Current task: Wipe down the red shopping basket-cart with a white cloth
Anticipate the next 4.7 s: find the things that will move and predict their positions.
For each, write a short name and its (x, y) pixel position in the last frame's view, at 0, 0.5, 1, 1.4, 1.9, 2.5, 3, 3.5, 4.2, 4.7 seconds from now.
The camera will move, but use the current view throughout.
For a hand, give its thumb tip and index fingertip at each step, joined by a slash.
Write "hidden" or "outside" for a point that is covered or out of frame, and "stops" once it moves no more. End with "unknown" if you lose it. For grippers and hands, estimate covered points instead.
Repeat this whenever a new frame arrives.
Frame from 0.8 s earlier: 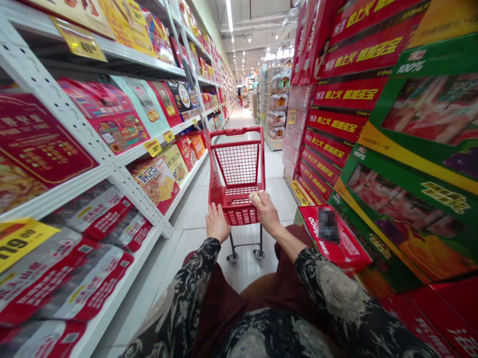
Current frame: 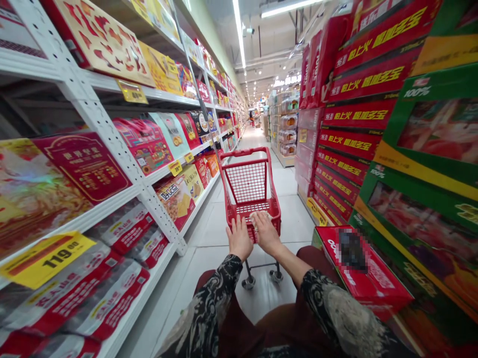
white cloth: (254, 216) (262, 222) (237, 226) (234, 225) (233, 227) (254, 227) (251, 224) (255, 223) (270, 223) (269, 227)
left hand: (247, 237)/(243, 218) (263, 225)/(261, 214) (227, 233)/(231, 222) (228, 231)/(231, 221) (226, 234)/(230, 221) (251, 233)/(252, 219) (242, 243)/(239, 227) (241, 242)/(240, 227) stops
right hand: (260, 229)/(253, 214) (268, 226)/(261, 212) (270, 231)/(262, 216) (265, 235)/(258, 218) (268, 236)/(261, 218) (255, 234)/(253, 215) (252, 232)/(248, 226) (257, 236)/(251, 224) (273, 227)/(266, 219) (275, 233)/(266, 222)

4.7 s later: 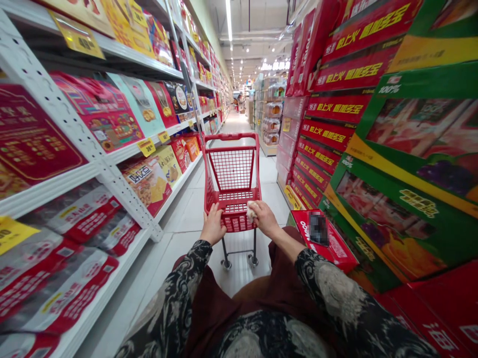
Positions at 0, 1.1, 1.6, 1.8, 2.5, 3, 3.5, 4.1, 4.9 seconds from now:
red shopping basket-cart: (232, 182) (232, 183) (237, 180) (242, 180) (245, 179) (245, 180) (246, 180) (245, 180) (240, 178)
white cloth: (250, 211) (249, 205) (252, 202) (259, 201) (262, 201) (257, 201) (250, 204) (247, 205) (242, 200)
left hand: (221, 226)/(224, 212) (221, 225)/(223, 211) (224, 221)/(227, 207) (224, 221)/(224, 203) (227, 224)/(228, 205) (229, 224)/(229, 205) (228, 223)/(228, 205) (233, 227)/(237, 207) (226, 226)/(228, 204)
right hand: (255, 216)/(247, 206) (251, 211)/(245, 207) (255, 207)/(248, 201) (261, 207)/(254, 199) (265, 208)/(258, 202) (260, 211)/(253, 205) (254, 213)/(247, 205) (252, 214)/(244, 207) (244, 209)/(237, 202)

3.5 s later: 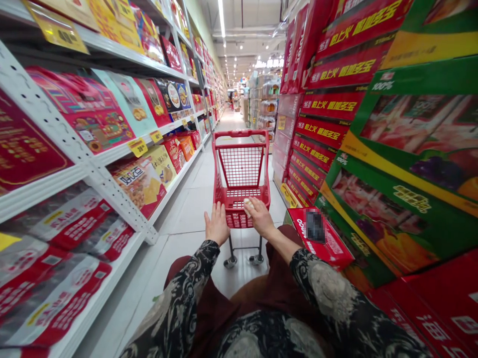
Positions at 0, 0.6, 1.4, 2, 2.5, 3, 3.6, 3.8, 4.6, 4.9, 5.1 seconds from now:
white cloth: (246, 204) (244, 204) (238, 200) (242, 201) (251, 199) (242, 202) (253, 200) (231, 204) (239, 206) (238, 200) (238, 195)
left hand: (224, 223)/(224, 205) (230, 227)/(233, 207) (222, 227)/(223, 204) (225, 226)/(226, 204) (224, 227)/(222, 205) (226, 228)/(225, 206) (221, 227)/(219, 207) (220, 228)/(220, 207) (218, 228)/(219, 206) (219, 224)/(221, 202) (219, 218)/(221, 198)
right hand: (250, 212)/(243, 205) (249, 214)/(240, 207) (240, 209)/(233, 202) (245, 209)/(239, 200) (255, 207)/(248, 198) (244, 209)/(237, 199) (257, 207)/(249, 197) (237, 213)/(228, 205) (243, 214)/(234, 209) (242, 208)/(235, 203) (242, 203)/(235, 199)

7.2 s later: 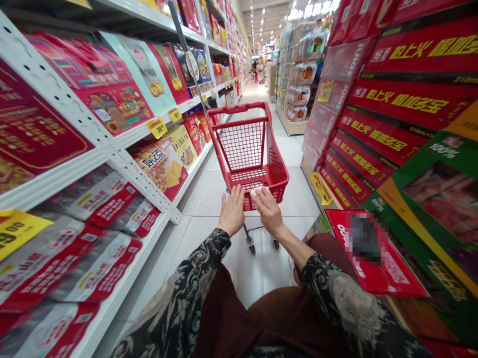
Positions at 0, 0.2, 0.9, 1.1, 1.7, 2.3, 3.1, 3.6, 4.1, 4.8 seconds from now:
red shopping basket-cart: (250, 158) (248, 159) (247, 154) (245, 155) (243, 155) (239, 157) (239, 160) (239, 163) (239, 170) (240, 177)
white cloth: (255, 193) (259, 194) (273, 188) (271, 198) (277, 185) (256, 190) (252, 195) (261, 185) (269, 190) (277, 196)
right hand: (258, 205)/(250, 198) (260, 204)/(252, 198) (272, 198)/(265, 189) (273, 207)/(266, 198) (277, 195)/(275, 181) (261, 200)/(253, 190) (252, 206)/(243, 201) (262, 194)/(256, 186) (272, 199)/(265, 191) (280, 201)/(272, 193)

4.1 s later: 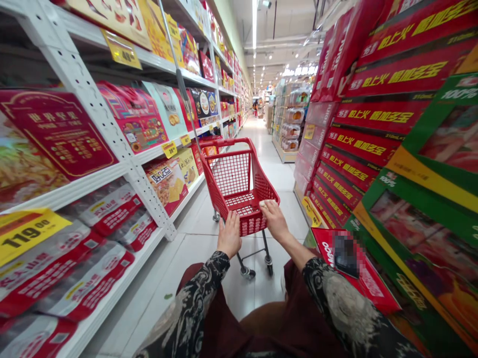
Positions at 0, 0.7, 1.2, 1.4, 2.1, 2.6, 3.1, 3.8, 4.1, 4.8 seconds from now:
red shopping basket-cart: (239, 187) (240, 192) (239, 197) stops
white cloth: (263, 205) (269, 210) (265, 213) (267, 214) (267, 214) (243, 224) (248, 213) (240, 216) (239, 216) (246, 216)
left hand: (236, 235)/(239, 215) (239, 240)/(240, 220) (242, 249)/(243, 226) (238, 250)/(241, 226) (246, 252)/(250, 229) (240, 240)/(241, 219) (253, 215)/(253, 211) (255, 235)/(257, 227) (254, 228)/(254, 226) (258, 230)/(264, 223)
right hand: (265, 213)/(259, 206) (271, 215)/(265, 208) (269, 217)/(263, 211) (268, 218)/(262, 210) (269, 218)/(263, 210) (249, 235)/(240, 226) (250, 226)/(257, 205) (267, 231)/(262, 221) (262, 229)/(261, 216) (276, 226)/(278, 215)

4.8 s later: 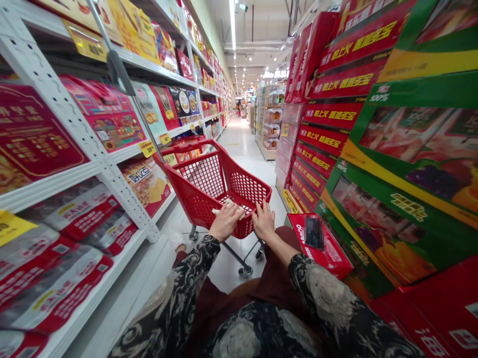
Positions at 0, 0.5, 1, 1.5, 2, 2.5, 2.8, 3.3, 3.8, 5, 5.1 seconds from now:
red shopping basket-cart: (220, 188) (217, 188) (212, 190) (207, 191) (196, 197) (190, 200) (189, 199) stops
white cloth: (226, 205) (231, 204) (218, 201) (221, 201) (187, 196) (154, 193) (198, 200) (228, 194) (226, 193) (242, 204) (241, 205)
left hand: (238, 216)/(243, 210) (243, 215)/(248, 212) (233, 208)/(238, 203) (235, 207)/(238, 205) (196, 205)/(204, 198) (169, 201)/(175, 193) (208, 207)/(214, 201) (223, 197)/(227, 190) (232, 197)/(231, 195) (230, 206)/(226, 194) (237, 204)/(232, 194)
right hand: (253, 212)/(256, 203) (258, 208)/(260, 199) (248, 214)/(248, 205) (253, 211)/(251, 203) (247, 216)/(244, 203) (247, 218)/(243, 204) (245, 219)/(243, 203) (233, 209)/(232, 195) (226, 213)/(225, 194) (248, 201)/(247, 190) (248, 201)/(248, 189)

